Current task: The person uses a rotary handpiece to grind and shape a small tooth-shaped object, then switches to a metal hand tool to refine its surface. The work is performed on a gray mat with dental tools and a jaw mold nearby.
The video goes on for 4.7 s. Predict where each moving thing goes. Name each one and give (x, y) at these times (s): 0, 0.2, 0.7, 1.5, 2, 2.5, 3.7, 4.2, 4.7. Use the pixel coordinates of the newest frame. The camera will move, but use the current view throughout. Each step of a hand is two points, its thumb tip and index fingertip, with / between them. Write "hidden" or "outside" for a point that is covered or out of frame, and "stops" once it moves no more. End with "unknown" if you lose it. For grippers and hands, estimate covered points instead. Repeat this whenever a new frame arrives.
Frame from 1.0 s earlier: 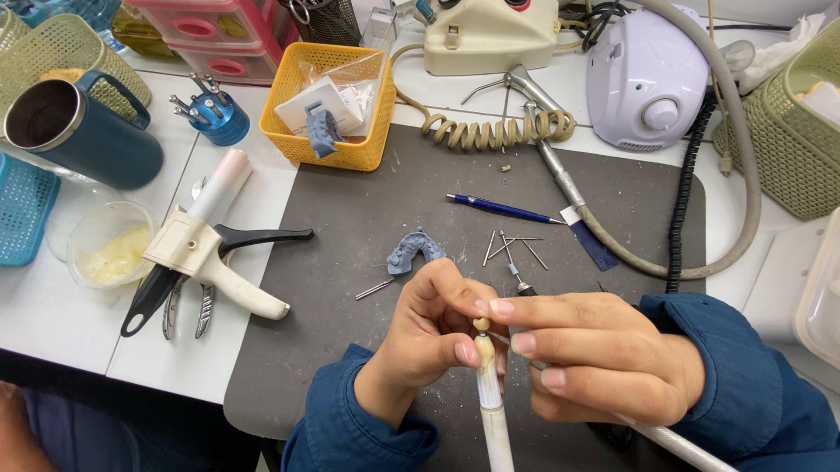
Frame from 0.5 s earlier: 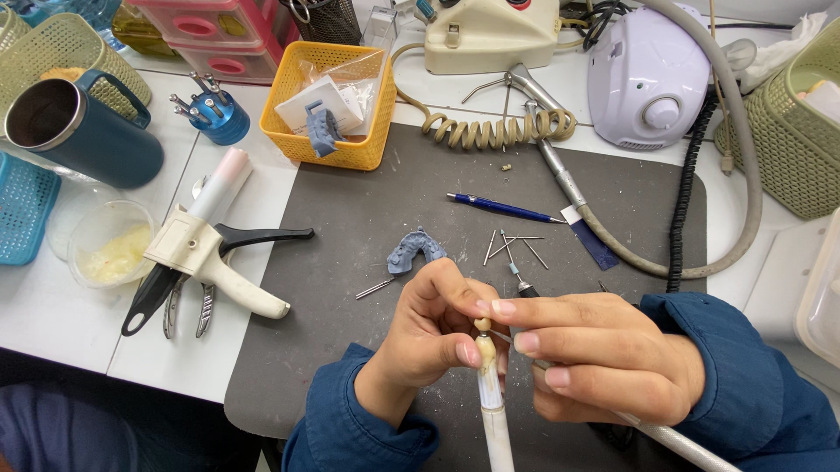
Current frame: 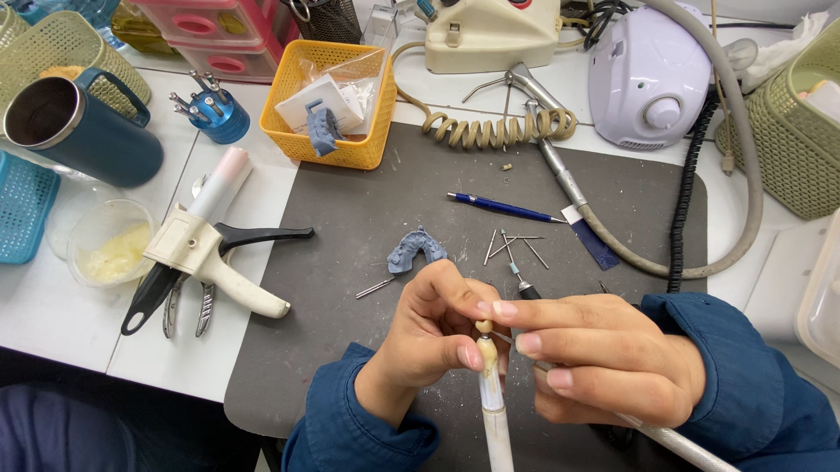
white holder rod with tooth-shaped crown on its tip: (493, 406) (492, 406) (493, 406) (512, 402) (514, 405) (509, 412) (493, 305) (491, 332) (501, 308)
metal scalpel with silver handle: (618, 413) (616, 417) (615, 417) (619, 414) (619, 418) (623, 423) (561, 340) (587, 362) (579, 367)
left hand: (476, 357)/(475, 312) (474, 357)/(474, 313) (474, 361)/(472, 313) (494, 374)/(476, 315) (494, 382)/(480, 319) (489, 388)/(480, 328) (459, 274)/(423, 244) (469, 297)/(431, 255) (483, 293)/(442, 249)
right hand: (528, 388)/(564, 371) (526, 388)/(561, 370) (522, 382)/(561, 370) (535, 393)/(565, 367) (536, 403)/(563, 374) (534, 398)/(568, 376) (486, 320)/(475, 273) (497, 338)/(477, 298) (504, 320)/(485, 294)

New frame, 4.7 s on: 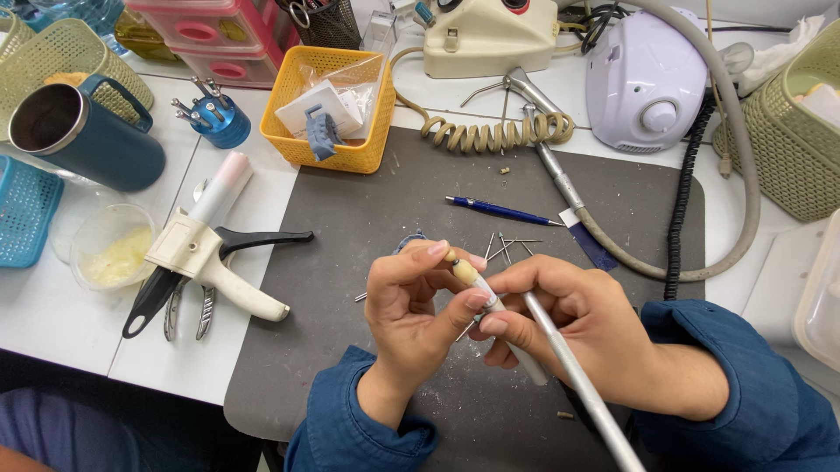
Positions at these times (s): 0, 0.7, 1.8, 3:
white holder rod with tooth-shaped crown on its tip: (497, 312) (474, 390) (482, 407) (476, 408)
metal scalpel with silver handle: (575, 371) (676, 355) (646, 409) (644, 408)
left hand: (479, 297)/(438, 254) (462, 351)/(459, 292) (475, 368)/(472, 313) (469, 358)/(475, 314)
right hand: (500, 324)/(482, 298) (561, 352)/(532, 316) (562, 393)/(552, 347) (562, 398)/(550, 349)

